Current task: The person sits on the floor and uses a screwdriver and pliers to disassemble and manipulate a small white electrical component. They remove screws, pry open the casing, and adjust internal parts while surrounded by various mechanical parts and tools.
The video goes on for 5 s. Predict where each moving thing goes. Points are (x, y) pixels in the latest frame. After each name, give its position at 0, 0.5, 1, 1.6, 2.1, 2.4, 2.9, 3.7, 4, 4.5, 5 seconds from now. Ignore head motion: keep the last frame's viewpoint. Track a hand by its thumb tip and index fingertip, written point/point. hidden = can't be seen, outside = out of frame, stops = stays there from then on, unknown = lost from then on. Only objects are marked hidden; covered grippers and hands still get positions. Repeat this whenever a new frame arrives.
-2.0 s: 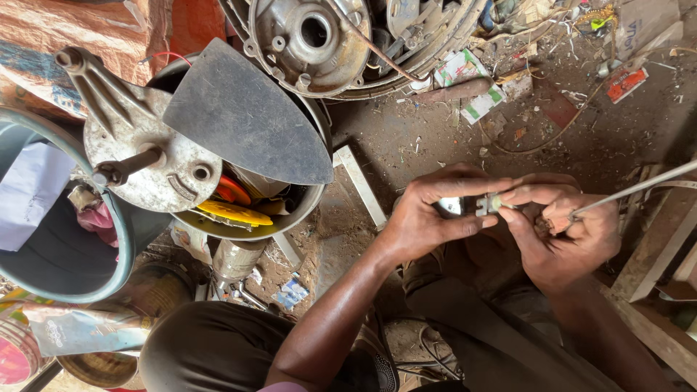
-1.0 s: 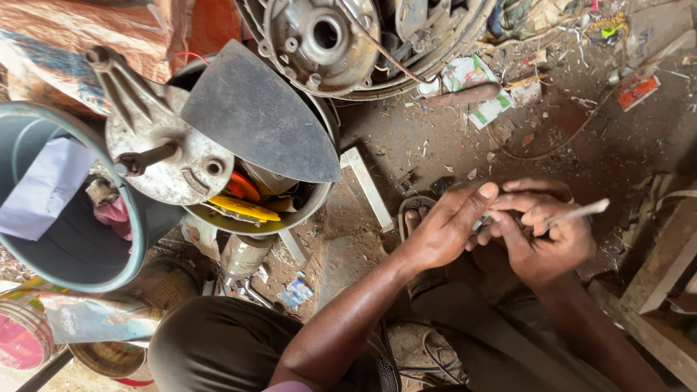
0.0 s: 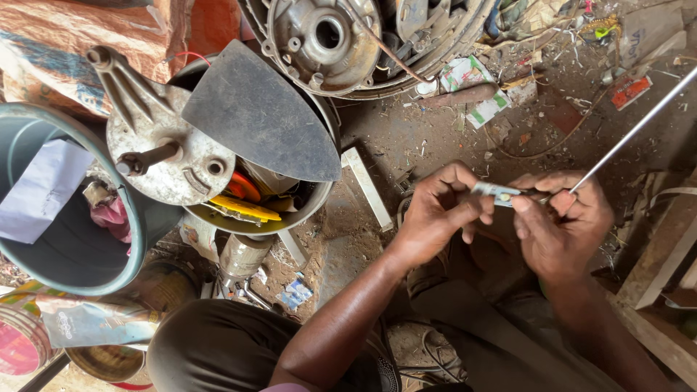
long flat screwdriver: (604, 159) (557, 167) (503, 228) (504, 227) (499, 233) (496, 226) (493, 233) (511, 188) (527, 198) stops
small white electrical switch component: (495, 194) (466, 187) (438, 173) (446, 176) (437, 187) (433, 182) (437, 188) (424, 167) (436, 178) (449, 181) (451, 182)
left hand: (483, 197)/(483, 190) (455, 169)/(497, 184) (412, 152)/(469, 173) (424, 168)/(469, 179) (412, 180)/(461, 198) (404, 186)/(455, 195) (410, 207)/(453, 198) (414, 157)/(453, 168) (425, 164)/(473, 181) (437, 175)/(484, 173) (441, 175)/(478, 184)
right hand: (522, 199)/(540, 186) (550, 200)/(545, 174) (564, 268)/(542, 236) (560, 267)/(539, 234) (559, 269)/(536, 240) (555, 271)/(532, 236) (546, 267)/(526, 244) (519, 203)/(523, 191) (485, 241)/(503, 224) (482, 245)/(479, 230) (540, 215)/(548, 208)

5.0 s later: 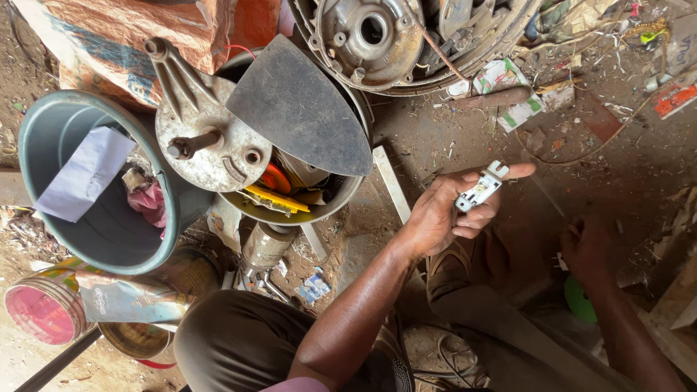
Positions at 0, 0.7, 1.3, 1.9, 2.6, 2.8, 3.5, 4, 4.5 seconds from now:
long flat screwdriver: (559, 210) (538, 226) (537, 223) (534, 227) (537, 221) (531, 223) (526, 218) (534, 216) (537, 209)
left hand: (472, 180)/(509, 192) (466, 164)/(511, 169) (467, 169)/(508, 169) (465, 168)/(504, 178) (466, 169)/(500, 184) (462, 171)/(503, 185) (461, 174)/(501, 189) (464, 169)/(504, 190) (464, 165)/(501, 187)
right hand: (566, 230)/(575, 223) (560, 256)/(553, 232) (570, 262)/(556, 234) (567, 264)/(550, 239) (565, 259)/(550, 234) (550, 263)/(540, 235) (554, 261)/(540, 233) (559, 259)/(544, 231) (581, 250)/(558, 223)

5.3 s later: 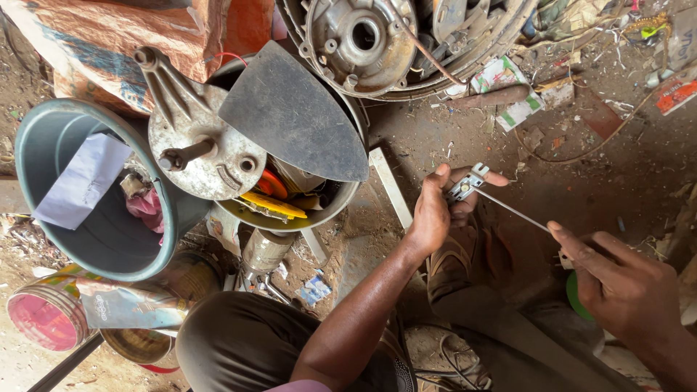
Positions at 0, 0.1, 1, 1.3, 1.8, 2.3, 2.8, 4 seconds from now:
long flat screwdriver: (536, 223) (536, 222) (540, 218) (545, 217) (532, 221) (544, 208) hidden hidden
small white electrical switch component: (467, 183) (466, 182) (469, 189) (472, 195) (476, 196) (482, 179) (498, 205) (491, 215)
left hand: (436, 161)/(499, 180) (438, 163)/(498, 179) (450, 173)/(486, 195) (454, 171)/(490, 205) (440, 174)/(498, 203) (473, 203)/(503, 176) (501, 220)/(513, 194) (496, 232)/(501, 212)
right hand: (577, 253)/(553, 222) (578, 254)/(555, 223) (595, 252)/(556, 219) (601, 244)/(560, 215) (564, 247)/(553, 228) (547, 230)/(549, 221) (522, 216)/(517, 186) (509, 226)/(511, 208)

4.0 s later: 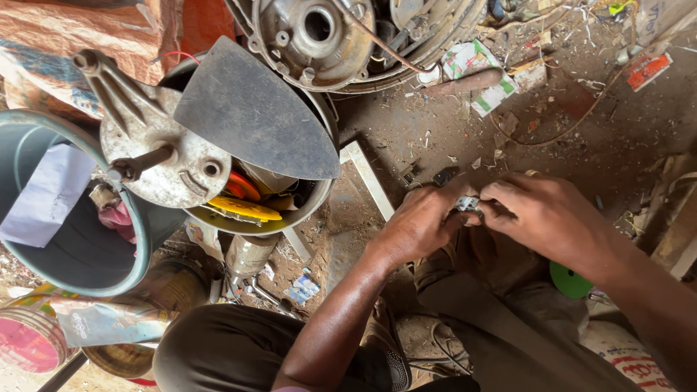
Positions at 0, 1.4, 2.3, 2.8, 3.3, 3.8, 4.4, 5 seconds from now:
small white electrical switch component: (466, 204) (419, 205) (260, 271) (214, 308) (156, 354) (389, 259) (459, 214) (463, 259)
small cream plastic button: hidden (464, 193) hidden hidden hidden hidden (407, 251) (418, 250)
left hand: (472, 221)/(476, 201) (453, 201)/(460, 191) (245, 284)/(255, 255) (130, 353)/(124, 356) (135, 371)/(148, 315) (392, 283)/(384, 220) (401, 269)/(410, 226) (408, 282)/(409, 225)
right hand: (484, 214)/(485, 196) (470, 202)/(474, 197) unknown

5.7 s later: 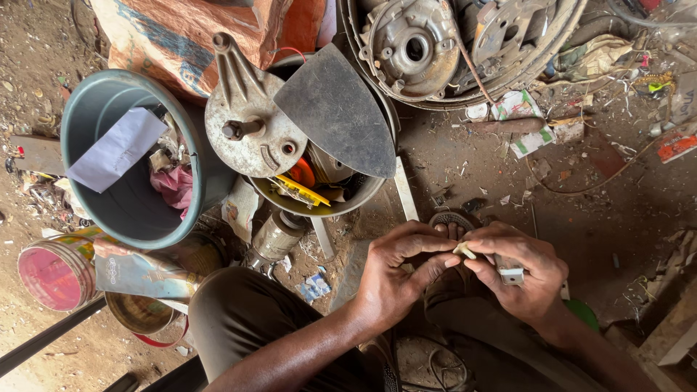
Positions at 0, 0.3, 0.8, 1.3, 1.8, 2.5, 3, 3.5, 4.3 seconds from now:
small white electrical switch component: (509, 272) (508, 269) (508, 206) (486, 215) (450, 233) (466, 235) (480, 238) (495, 229) (456, 196)
left hand: (453, 263)/(455, 246) (450, 259)/(449, 243) (361, 249)/(362, 228) (436, 235)/(435, 218) (444, 223)/(443, 219) (312, 304)/(313, 294) (475, 264)/(475, 217) (455, 231)/(458, 207) (443, 209)/(456, 193)
right hand: (469, 263)/(474, 242) (470, 262)/(472, 246) (500, 206)/(495, 195) (486, 214)/(482, 205) (450, 228)/(447, 214) (479, 219)/(471, 201) (490, 249)/(482, 226) (494, 236)/(488, 219) (483, 203)/(484, 178)

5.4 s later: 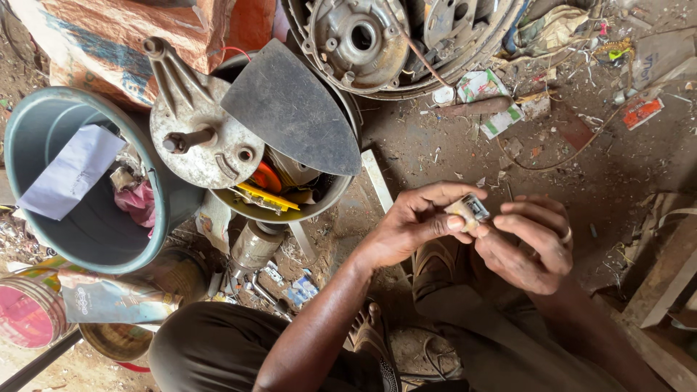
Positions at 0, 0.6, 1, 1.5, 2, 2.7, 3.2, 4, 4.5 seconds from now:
left hand: (460, 223)/(479, 195) (457, 232)/(465, 221) (456, 231)/(459, 223) (457, 227)/(471, 199) (458, 226)/(472, 199) (457, 225)/(472, 201) (458, 226)/(474, 202) (455, 219)/(465, 199) (453, 222)/(467, 191)
right hand: (479, 222)/(482, 228) (478, 231)/(486, 236) (478, 231)/(487, 232) (478, 224)/(491, 221) (476, 224)/(488, 223) (488, 227)/(484, 217) stops

